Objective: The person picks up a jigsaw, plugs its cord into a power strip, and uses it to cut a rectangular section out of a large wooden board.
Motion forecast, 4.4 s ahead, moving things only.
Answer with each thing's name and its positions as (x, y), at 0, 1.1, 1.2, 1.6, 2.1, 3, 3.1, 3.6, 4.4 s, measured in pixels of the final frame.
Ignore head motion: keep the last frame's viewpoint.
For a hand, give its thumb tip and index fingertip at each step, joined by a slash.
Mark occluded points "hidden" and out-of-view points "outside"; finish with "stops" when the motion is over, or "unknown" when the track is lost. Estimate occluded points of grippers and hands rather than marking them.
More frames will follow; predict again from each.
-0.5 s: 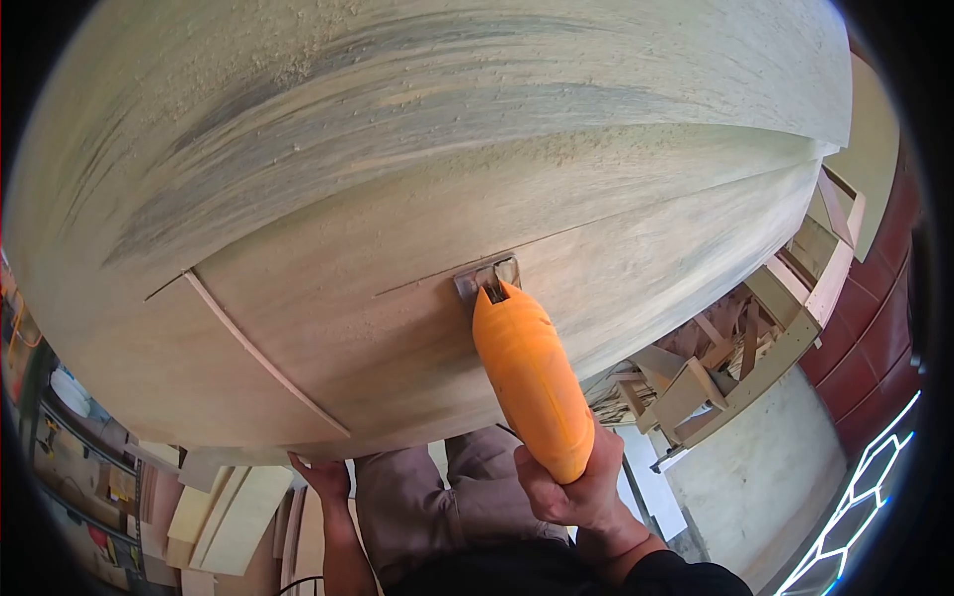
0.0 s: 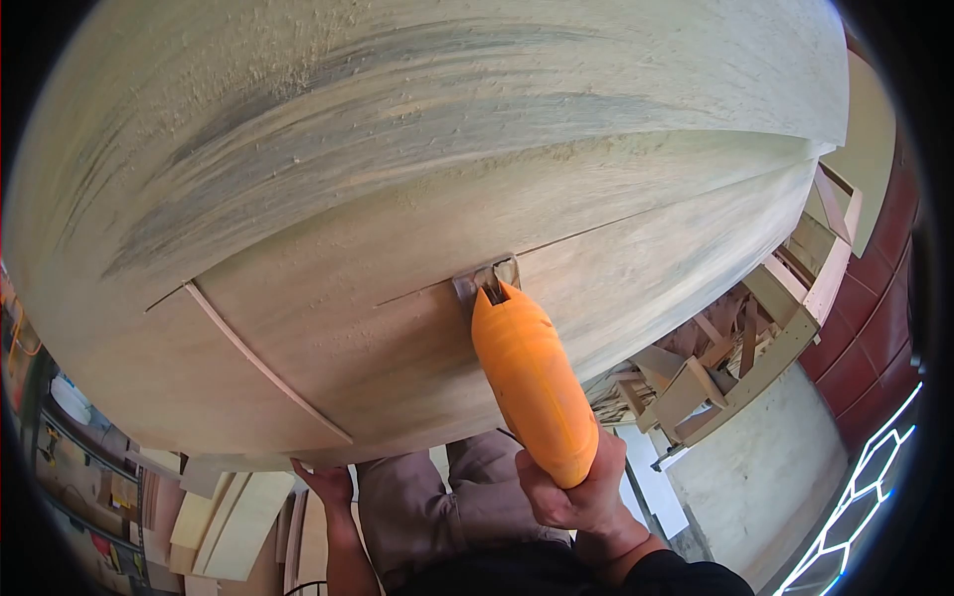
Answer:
orange jigsaw: (531, 375) (524, 371) (526, 375) (569, 463) (590, 441) (504, 399) (494, 392) (506, 390) (582, 323)
large plywood board: (417, 231) (421, 207) (421, 198) (396, 157) (382, 141) (306, 155) (280, 197) (228, 232) (242, 114)
left hand: (322, 455)/(307, 439) (318, 457)/(299, 445) (320, 459)/(297, 446) (309, 471)/(298, 445) (298, 459)/(314, 433) (308, 457)/(318, 429) (313, 457)/(322, 428) (251, 462)/(256, 432) (179, 456)/(186, 420)
right hand: (520, 464)/(532, 431) (511, 455)/(528, 420) (513, 455)/(529, 424) (560, 509)/(574, 490) (599, 452)/(600, 439) (549, 409)/(537, 396) (539, 403)/(533, 388) (539, 406)/(531, 387) (618, 348)/(613, 334)

